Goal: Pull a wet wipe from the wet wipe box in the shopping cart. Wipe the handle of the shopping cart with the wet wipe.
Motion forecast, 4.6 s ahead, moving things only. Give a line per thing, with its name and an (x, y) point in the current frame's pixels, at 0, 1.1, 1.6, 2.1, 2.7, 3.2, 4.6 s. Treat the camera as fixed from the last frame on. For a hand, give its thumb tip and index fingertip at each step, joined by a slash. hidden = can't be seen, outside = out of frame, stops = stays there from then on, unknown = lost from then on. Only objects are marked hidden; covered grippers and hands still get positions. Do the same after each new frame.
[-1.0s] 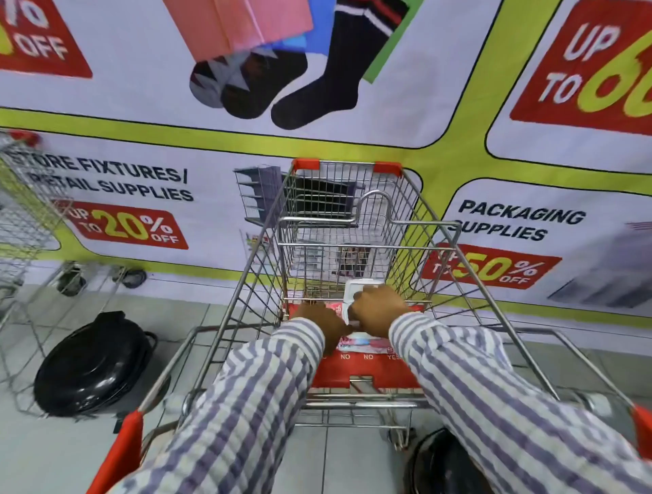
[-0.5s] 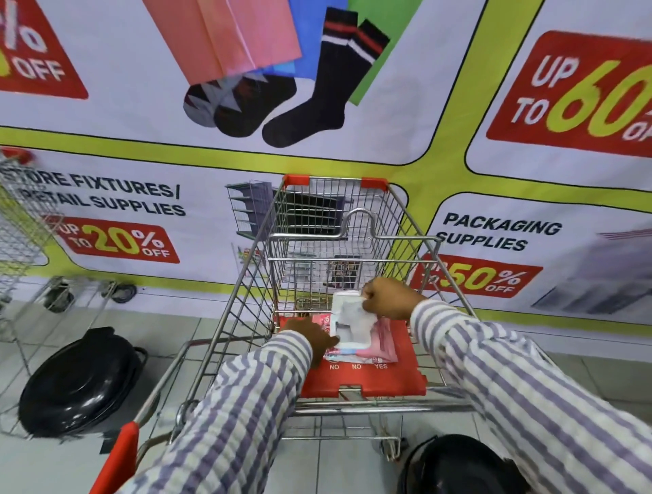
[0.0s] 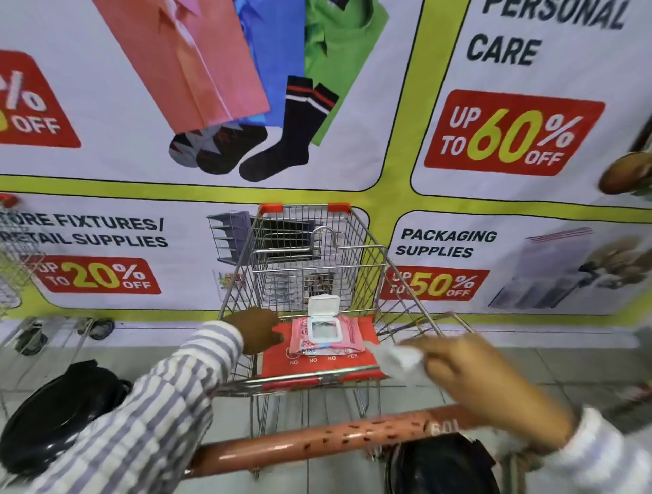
white wet wipe: (398, 361) (440, 423) (307, 428) (333, 437) (259, 436) (245, 436) (414, 420)
left hand: (282, 334)/(274, 330) (221, 386)/(196, 375) (215, 382)/(189, 371) (180, 402)/(139, 381) (161, 397)/(122, 382) (160, 395)/(119, 380) (168, 396)/(123, 377)
right hand: (417, 354)/(385, 357) (387, 418)/(409, 396) (290, 459)/(327, 427) (286, 493)/(319, 414) outside/(251, 402) outside/(216, 414) (416, 449)/(425, 411)

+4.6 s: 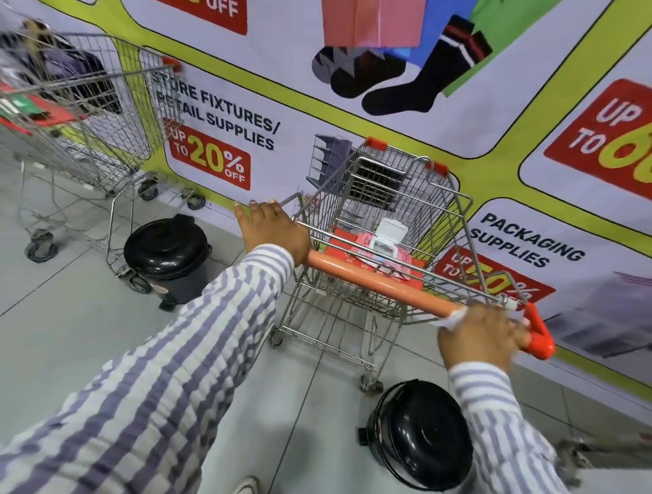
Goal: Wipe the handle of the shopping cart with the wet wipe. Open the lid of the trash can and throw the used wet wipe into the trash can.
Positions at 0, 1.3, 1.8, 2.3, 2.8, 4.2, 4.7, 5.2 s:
white wet wipe: (458, 319) (468, 331) (598, 400) (573, 423) (537, 408) (481, 426) stops
left hand: (296, 222)/(268, 200) (448, 288)/(423, 259) (619, 353)/(600, 309) (597, 370)/(587, 341) (536, 345)/(564, 334) (549, 343)/(562, 337) (502, 360)/(526, 353) (499, 358)/(524, 350)
right hand: (453, 335)/(469, 318) (492, 353)/(489, 327) (616, 402)/(607, 396) (603, 436)/(590, 432) (567, 419)/(561, 412) (502, 428)/(501, 433) unknown

